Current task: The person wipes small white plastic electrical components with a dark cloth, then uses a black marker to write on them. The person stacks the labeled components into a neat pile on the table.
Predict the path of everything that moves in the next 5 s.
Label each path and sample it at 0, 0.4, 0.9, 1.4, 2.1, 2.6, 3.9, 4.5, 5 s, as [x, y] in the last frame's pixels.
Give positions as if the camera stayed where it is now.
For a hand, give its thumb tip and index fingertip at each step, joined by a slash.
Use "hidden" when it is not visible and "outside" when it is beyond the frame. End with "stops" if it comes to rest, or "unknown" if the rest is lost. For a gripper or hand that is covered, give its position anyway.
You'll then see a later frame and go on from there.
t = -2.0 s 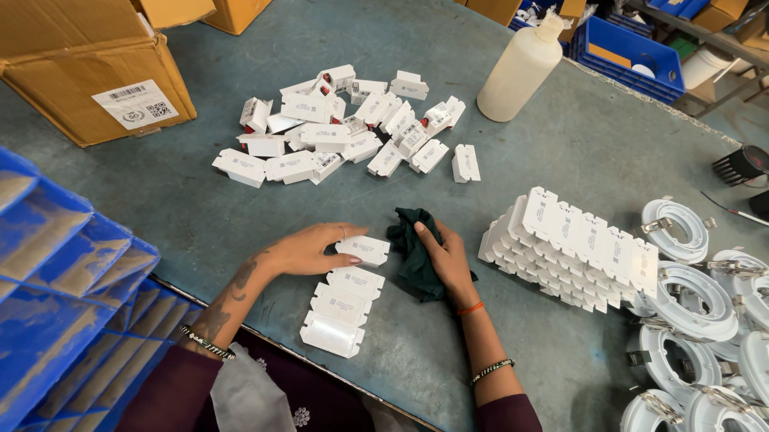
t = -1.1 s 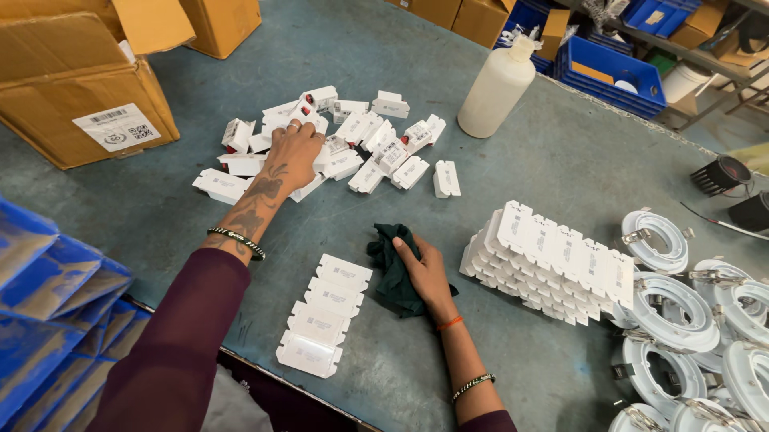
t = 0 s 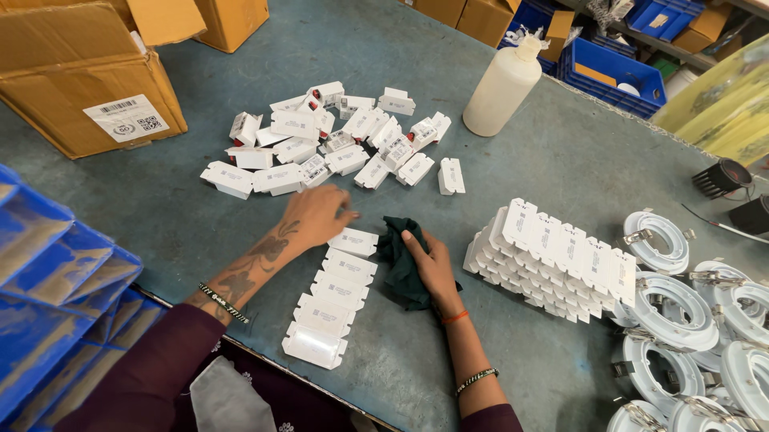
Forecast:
dark green cloth: [405, 264] [409, 258] [388, 247] [386, 257] [393, 260] [338, 313] [330, 323] [328, 340] [336, 316]
small white plastic component: [353, 241] [362, 247] [319, 253] stops
left hand: [360, 215]/[341, 211] [374, 233]/[372, 231] [279, 283]/[282, 252] [341, 368]/[279, 285] [340, 371]/[275, 293] [335, 372]/[285, 292] [328, 369]/[275, 308] [330, 363]/[271, 308] [333, 372]/[281, 313]
right hand: [405, 232]/[397, 235] [415, 229]/[406, 229] [384, 223]/[390, 224] [364, 238]/[377, 231] [384, 270]/[379, 239] [337, 368]/[313, 330] [331, 380]/[305, 339] [338, 400]/[312, 372] [345, 349]/[323, 306]

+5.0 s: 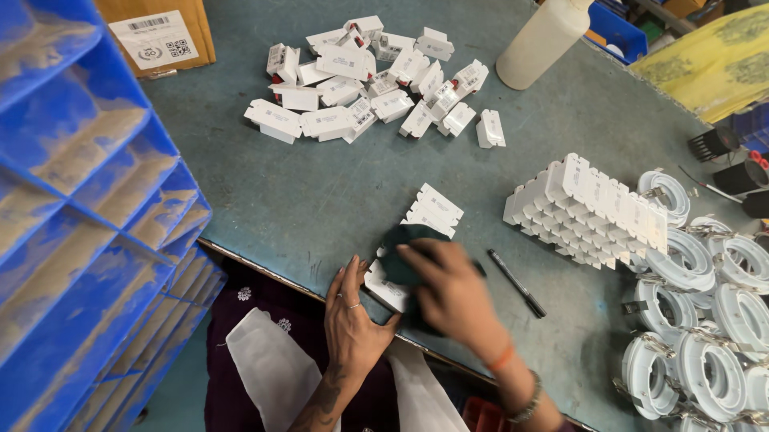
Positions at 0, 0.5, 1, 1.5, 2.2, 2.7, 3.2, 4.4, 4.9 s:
dark green cloth: [416, 262] [451, 289] [417, 255] [472, 291] [416, 235] [478, 232] [420, 226] [447, 246] [440, 256]
small white plastic component: [440, 204] [440, 204] [440, 204] [440, 204] [440, 204] [440, 204] [440, 204] [449, 191] [460, 199]
right hand: [424, 292]/[404, 252] [464, 325]/[433, 295] [416, 281]/[395, 250] [495, 289]/[475, 260] [434, 271]/[402, 243] [494, 229]/[476, 200] [423, 259]/[398, 229] [449, 288]/[430, 246] [439, 308]/[418, 265]

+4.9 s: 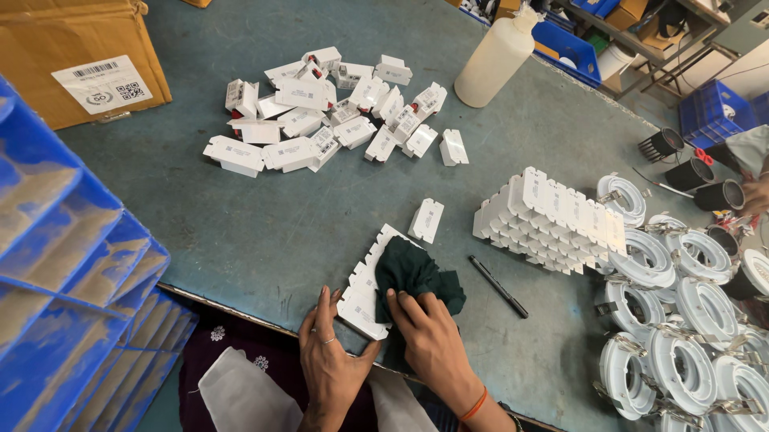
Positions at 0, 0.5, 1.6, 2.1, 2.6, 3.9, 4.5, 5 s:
dark green cloth: [415, 276] [409, 250] [485, 319] [502, 308] stops
small white plastic component: [425, 220] [425, 220] [425, 220] [418, 225] [416, 234] [419, 233] [429, 243] [429, 243]
small white plastic component: [389, 238] [389, 238] [389, 238] [389, 238] [389, 238] [407, 253] [416, 263] [416, 263]
small white plastic component: [375, 257] [375, 257] [375, 257] [375, 257] [375, 257] [399, 274] [404, 284] [404, 284]
small white plastic component: [365, 282] [365, 282] [365, 282] [365, 282] [365, 282] [388, 296] [391, 307] [391, 307]
small white plastic component: [362, 314] [365, 315] [365, 317] [363, 316] [365, 317] [373, 323] [375, 332] [375, 332]
left hand: [378, 339]/[323, 288] [378, 338]/[325, 290] [379, 331]/[324, 289] [377, 334]/[325, 288] [389, 344]/[320, 284] [397, 209]/[403, 190] [369, 204]/[391, 190] [366, 199]/[390, 181]
right hand: [415, 331]/[391, 290] [405, 280]/[378, 245] [477, 255]/[472, 241] [415, 228]/[415, 200] [426, 225]/[421, 208] [415, 234]/[404, 216] [453, 252]/[448, 233] [456, 248]/[443, 231]

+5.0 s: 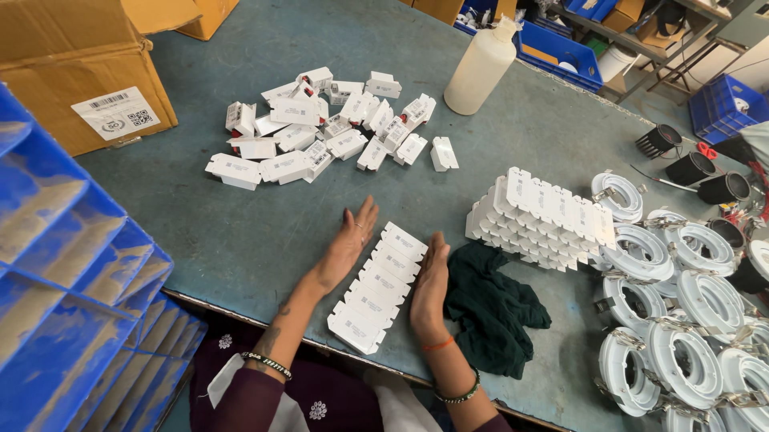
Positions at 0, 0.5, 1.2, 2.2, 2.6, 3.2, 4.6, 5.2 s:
dark green cloth: [493, 307] [493, 307] [510, 321] [560, 323] stops
black marker pen: hidden hidden [475, 282] [459, 241] [402, 223] [438, 224] [424, 337] [417, 339]
small white plastic component: [357, 329] [357, 329] [357, 329] [357, 329] [357, 329] [357, 329] [360, 318] [352, 309]
left hand: [353, 204]/[379, 188] [324, 264]/[347, 228] [273, 271]/[315, 239] [289, 357]/[298, 338] [317, 367]/[306, 334] [334, 364]/[342, 346] [365, 344]/[352, 296] [365, 341]/[357, 298]
right hand: [447, 248]/[437, 234] [432, 287]/[429, 261] [532, 309]/[524, 282] [467, 256]/[468, 247] [412, 232]/[411, 230] [444, 237]/[440, 233] [385, 330]/[384, 322] [374, 334]/[381, 330]

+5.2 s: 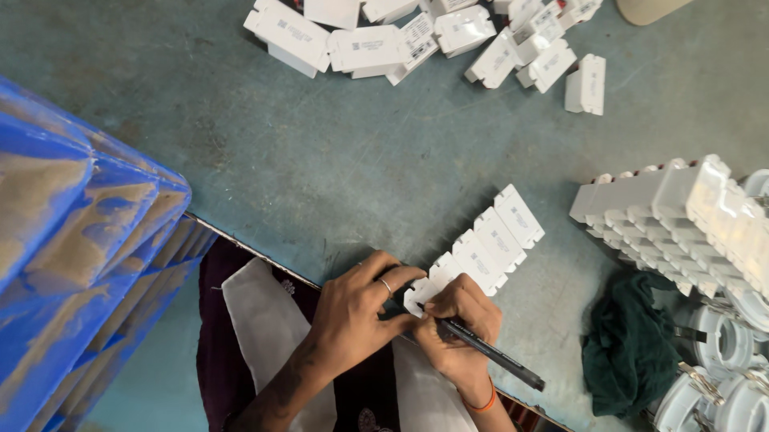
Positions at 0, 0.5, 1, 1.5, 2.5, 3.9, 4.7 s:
black marker pen: [483, 347] [485, 348] [487, 349] [490, 348] [507, 342] [494, 339] [494, 338]
right hand: [427, 316]/[439, 316] [428, 316]/[440, 317] [429, 316]/[439, 316] [431, 317]/[441, 317] [446, 311]/[456, 313] [438, 309]/[448, 311] [439, 306]/[450, 307]

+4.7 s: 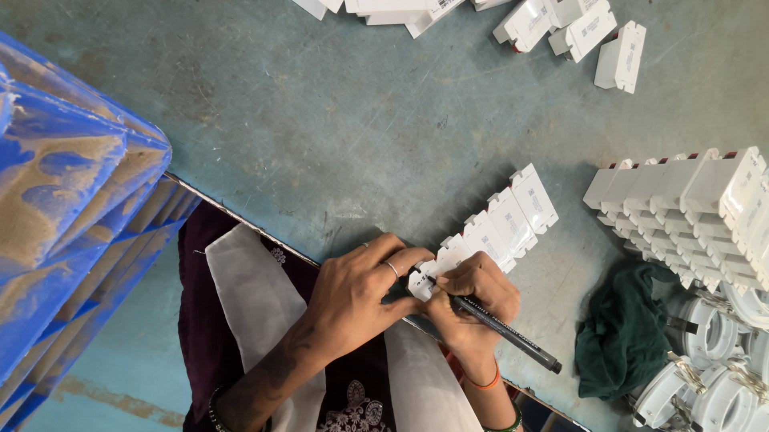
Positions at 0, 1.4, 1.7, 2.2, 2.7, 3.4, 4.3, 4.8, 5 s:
black marker pen: [496, 325] [508, 311] [510, 311] [512, 312] [511, 310] [514, 309] [515, 310] [562, 289] [548, 277]
small white plastic component: [424, 282] [430, 297] stops
left hand: [421, 306]/[426, 251] [428, 319]/[435, 248] [427, 318]/[437, 248] [427, 319]/[437, 248] [428, 320]/[435, 250] [428, 318]/[436, 249] [428, 318]/[436, 248] [445, 211]/[447, 198] [472, 217]/[470, 211]
right hand: [440, 288]/[452, 290] [453, 274]/[467, 280] [454, 276]/[468, 281] [457, 274]/[469, 279] [457, 272]/[468, 277] [461, 269]/[471, 274] [464, 268]/[474, 275] [504, 261]/[513, 259] [488, 249]/[495, 249]

